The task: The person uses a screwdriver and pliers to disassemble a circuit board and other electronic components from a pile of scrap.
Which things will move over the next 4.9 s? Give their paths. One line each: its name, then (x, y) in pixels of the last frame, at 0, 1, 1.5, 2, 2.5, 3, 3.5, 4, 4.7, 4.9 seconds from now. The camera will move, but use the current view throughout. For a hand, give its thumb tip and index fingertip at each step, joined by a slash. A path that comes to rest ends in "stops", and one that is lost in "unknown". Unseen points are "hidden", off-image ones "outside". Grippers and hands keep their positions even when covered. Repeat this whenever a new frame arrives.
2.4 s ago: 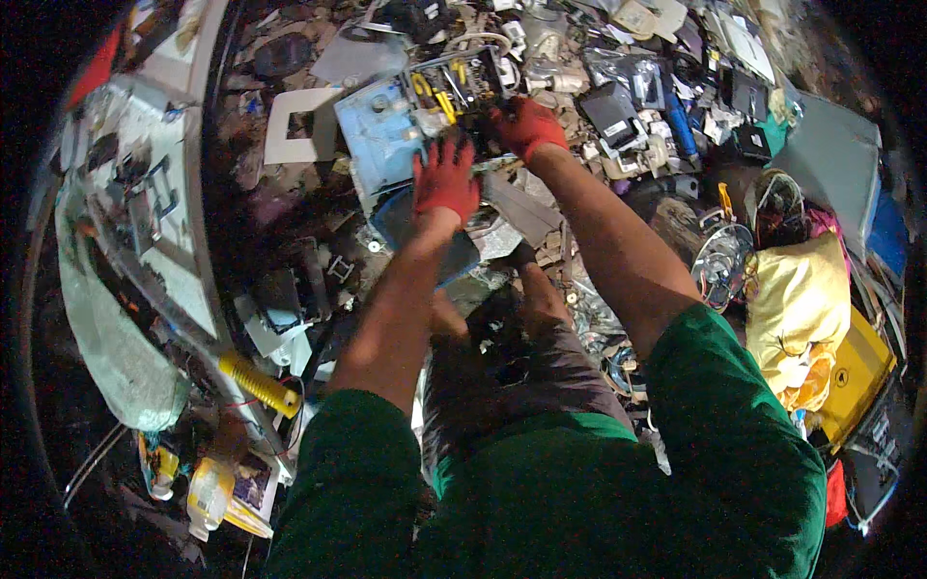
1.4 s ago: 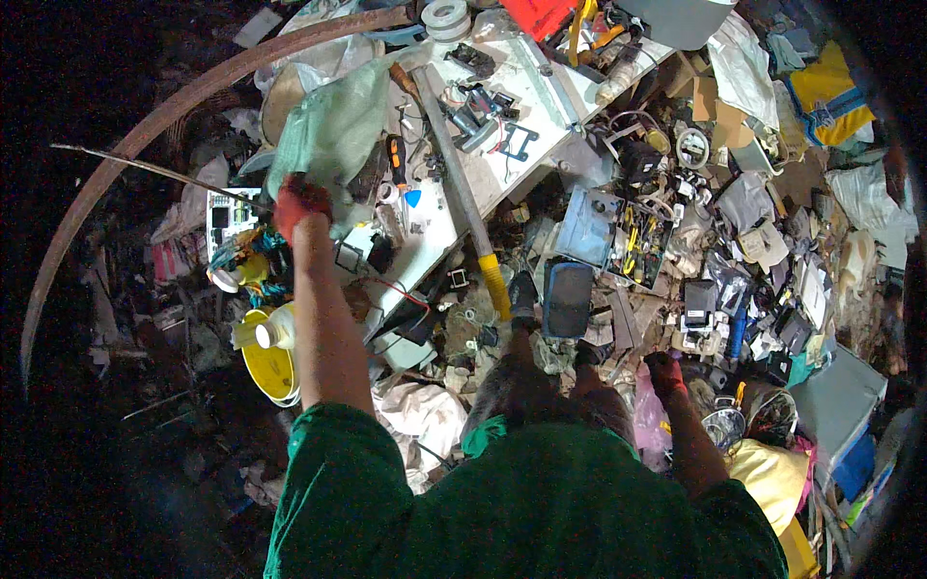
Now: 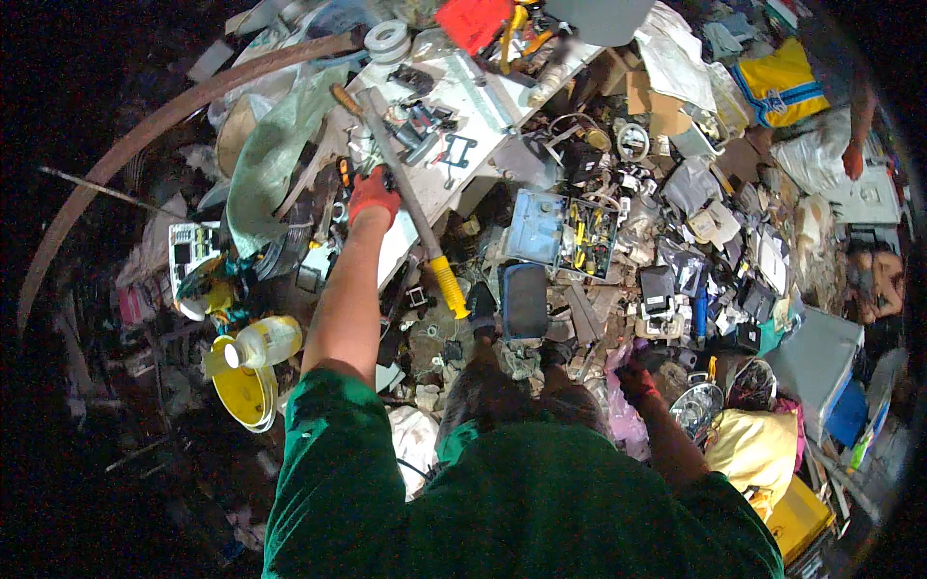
left hand: (392, 193)/(378, 170) (373, 157)/(366, 149) (352, 177)/(334, 164) (390, 313)/(381, 300) (423, 238)/(410, 216) (406, 287)/(397, 266) (348, 274)/(334, 269) (349, 253)/(343, 259) (344, 249)/(338, 251) (351, 248)/(346, 245)
right hand: (618, 369)/(617, 375) (626, 404)/(626, 405) (646, 395)/(642, 396) (636, 344)/(637, 350) (641, 349)/(639, 350) (635, 372)/(633, 357) (490, 271)/(481, 253) (397, 214)/(402, 206) (374, 188)/(364, 180) (377, 181)/(366, 175)

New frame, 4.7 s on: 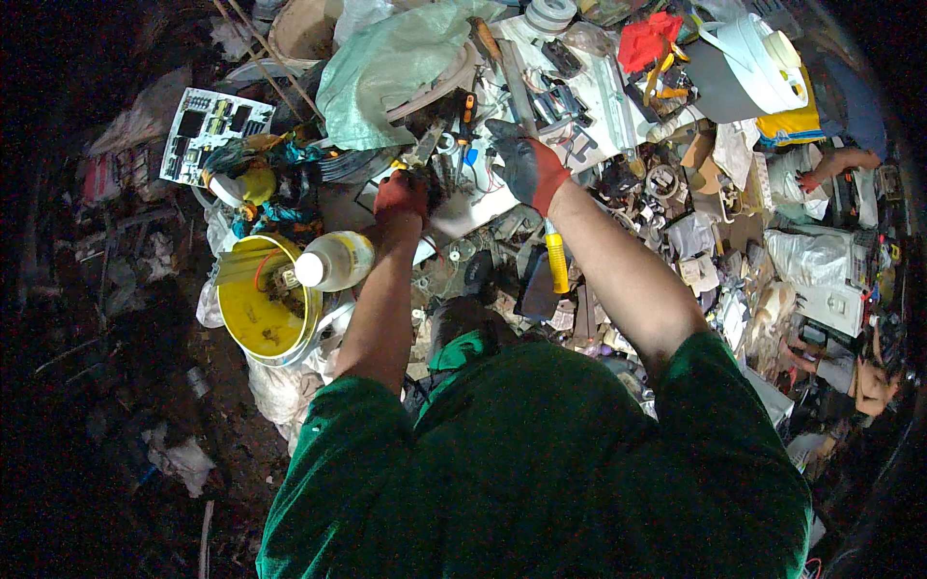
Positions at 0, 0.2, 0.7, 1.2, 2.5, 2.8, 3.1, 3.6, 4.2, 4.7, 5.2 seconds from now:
small black component: hidden (433, 182) (482, 238) (480, 232) (453, 225) (465, 231) (464, 228) (466, 218) (456, 208) stops
left hand: (418, 180)/(405, 180) (449, 185)/(439, 179) (474, 232)/(485, 245) (450, 234)/(477, 231) (376, 275)/(360, 275) (387, 296)/(371, 278) (397, 300)/(370, 287) (404, 276)/(380, 263) (407, 279)/(392, 262) (394, 273)/(395, 268) (376, 275)/(388, 256)
right hand: (501, 140)/(488, 125) (518, 138)/(502, 124) (500, 246)/(501, 225) (493, 240)/(486, 221) (453, 216)/(447, 214) (469, 236)/(464, 226) (468, 232)/(467, 224) (464, 224)/(470, 215) (468, 208)/(467, 197) (472, 230)/(469, 219) (463, 245)/(463, 231)

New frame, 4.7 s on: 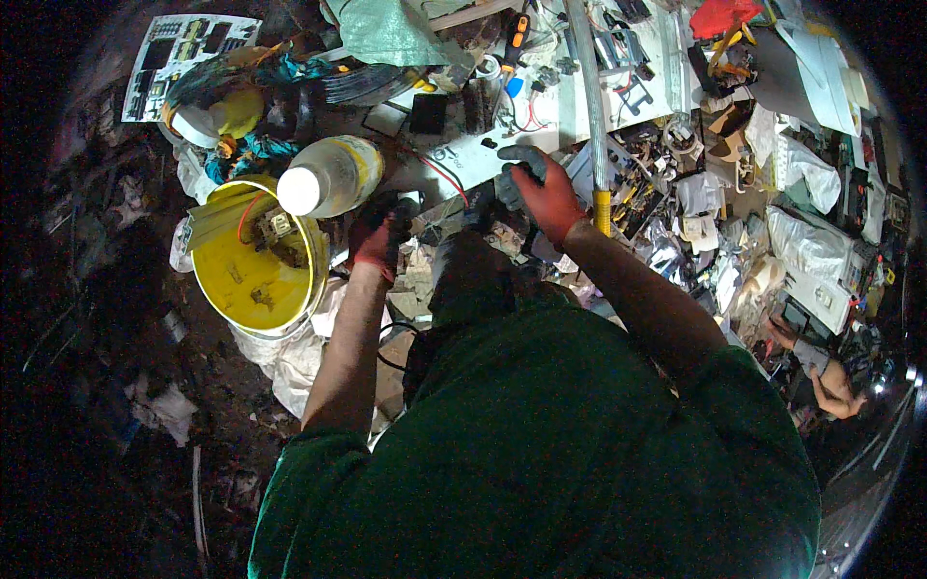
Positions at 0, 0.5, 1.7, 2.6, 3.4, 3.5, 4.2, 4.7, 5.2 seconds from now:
open blue toolbox with tools: (623, 182) (623, 182) (623, 182) (623, 182) (623, 182) (623, 182) (623, 182) (623, 182) (599, 183)
black stool with blue rim: (553, 237) (553, 237) (553, 237) (553, 237) (553, 237) (553, 237) (553, 237) (553, 237) (522, 221)
small silver metal part: (397, 219) (410, 206) (437, 213) hidden hidden hidden hidden hidden hidden
left hand: (403, 210)/(402, 203) (388, 218)/(402, 194) (409, 216)/(419, 205) (337, 188)/(330, 189) (498, 332)/(482, 326) (503, 335)/(487, 327) (495, 280)/(492, 260) (500, 195)/(489, 186) (491, 161)/(492, 164)
right hand: (510, 172)/(505, 158) (492, 186)/(491, 168) (464, 224)/(452, 205) (630, 345)/(625, 327) (573, 417)/(570, 413) (572, 414)/(569, 411) (639, 374)/(635, 371) (647, 232)/(644, 229) (623, 205)/(619, 203)

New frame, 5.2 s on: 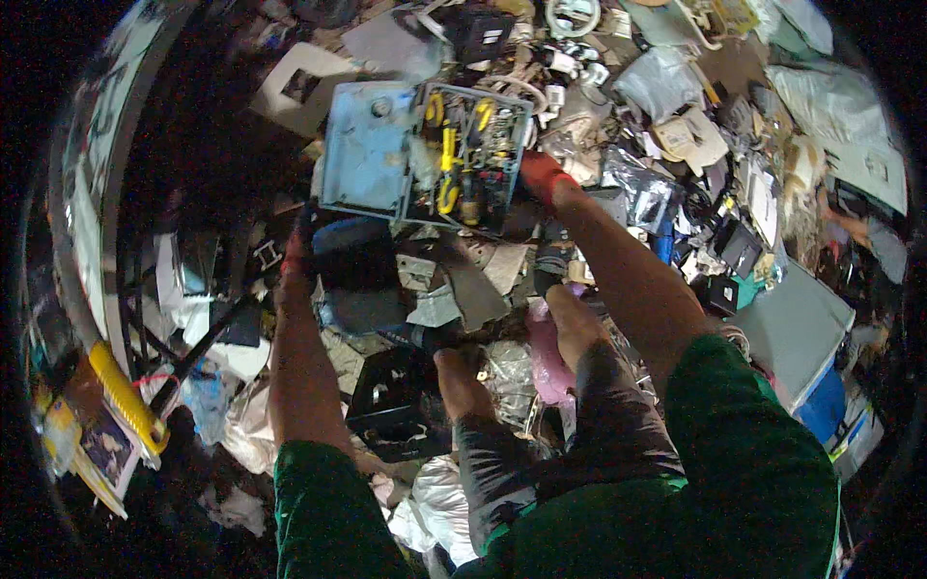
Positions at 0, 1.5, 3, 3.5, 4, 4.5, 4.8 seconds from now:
open blue toolbox with tools: (423, 155) (381, 217) (381, 217) (381, 217) (381, 217) hidden hidden
black stool with blue rim: (356, 274) (380, 323) (407, 364) (407, 364) hidden hidden hidden
left hand: (297, 216)/(312, 212) (456, 337)/(420, 301) (302, 455)/(292, 422) (370, 448)/(359, 411) (411, 374)/(397, 320) (531, 264)/(498, 209) (597, 130)/(562, 91)
right hand: (506, 161)/(507, 159) (529, 173)/(525, 171) (599, 437)/(599, 428) (717, 344)/(707, 335) (658, 424)/(653, 423) (697, 380)/(691, 376) (682, 404)/(675, 400)

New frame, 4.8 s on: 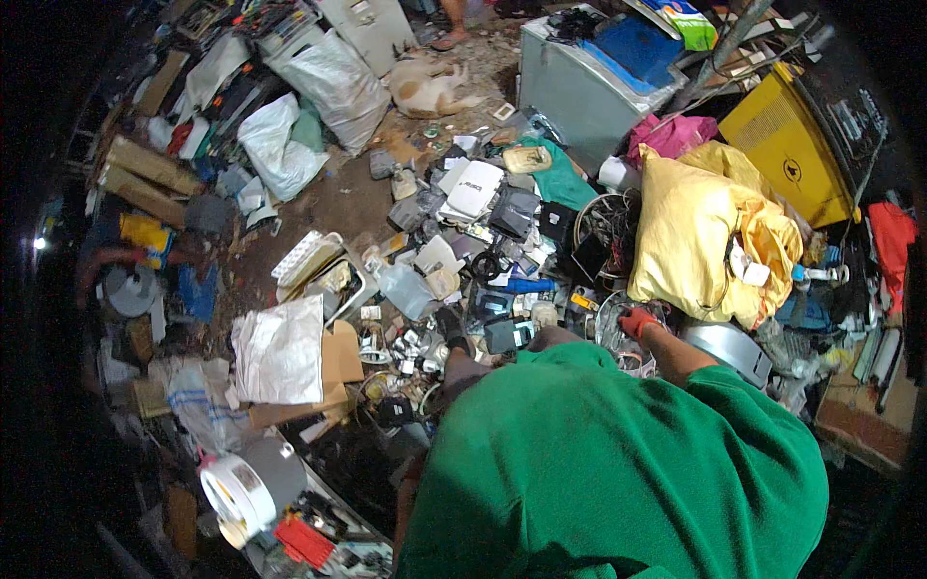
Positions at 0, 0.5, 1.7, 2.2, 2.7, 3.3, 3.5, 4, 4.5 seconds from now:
left hand: (429, 453)/(420, 448) (345, 375)/(337, 372) (372, 349)/(369, 345) (368, 334)/(371, 331) (373, 350)/(373, 342) (439, 293)/(441, 260) (426, 281)/(426, 251) (375, 381)/(365, 371) (377, 359)/(374, 352)
right hand: (617, 321)/(621, 316) (538, 322)/(543, 300) (610, 371)/(609, 375) (592, 343)/(593, 346) (605, 367)/(606, 371) (606, 364)/(608, 365) (605, 377)/(606, 381) (605, 347)/(606, 348) (602, 346)/(605, 349)

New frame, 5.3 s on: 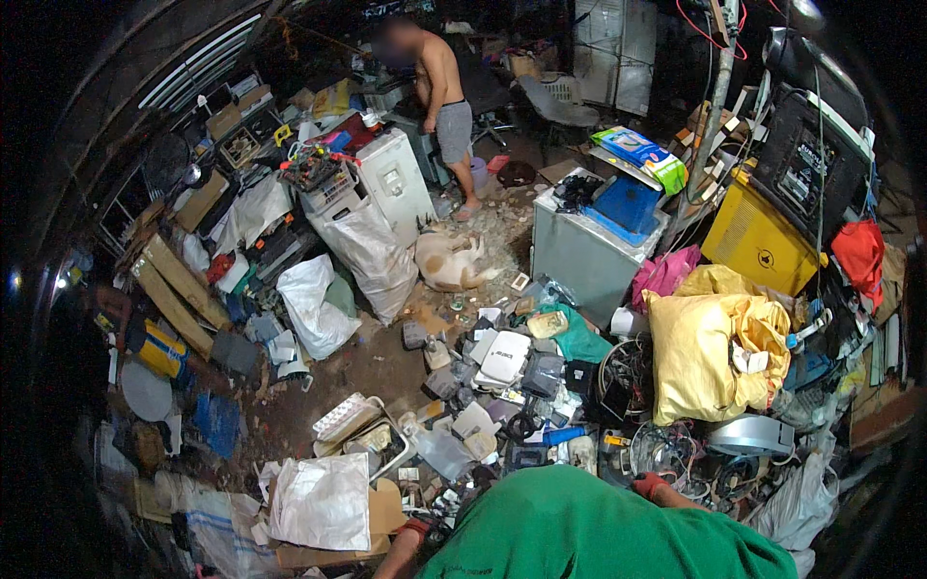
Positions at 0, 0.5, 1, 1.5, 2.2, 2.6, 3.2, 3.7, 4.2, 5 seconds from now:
small yellowish scrap piece: hidden hidden hidden hidden hidden hidden hidden hidden (507, 410) (562, 395)
left hand: (429, 529)/(427, 520) (430, 530)/(435, 517) (438, 521)/(436, 519) (439, 526)/(430, 528) (432, 527)/(424, 528) (426, 524)/(419, 524) (448, 464)/(445, 459) (512, 408)/(513, 396) (511, 414)/(507, 408) (571, 401)/(548, 362)
right hand: (632, 485)/(635, 484) (625, 474)/(630, 470) (634, 474)/(636, 475) (630, 479)/(632, 480) (631, 486)/(633, 488) (630, 486)/(631, 488) (609, 502)/(614, 502) (552, 511)/(558, 511) (560, 520)/(563, 522) (583, 419)/(576, 387)

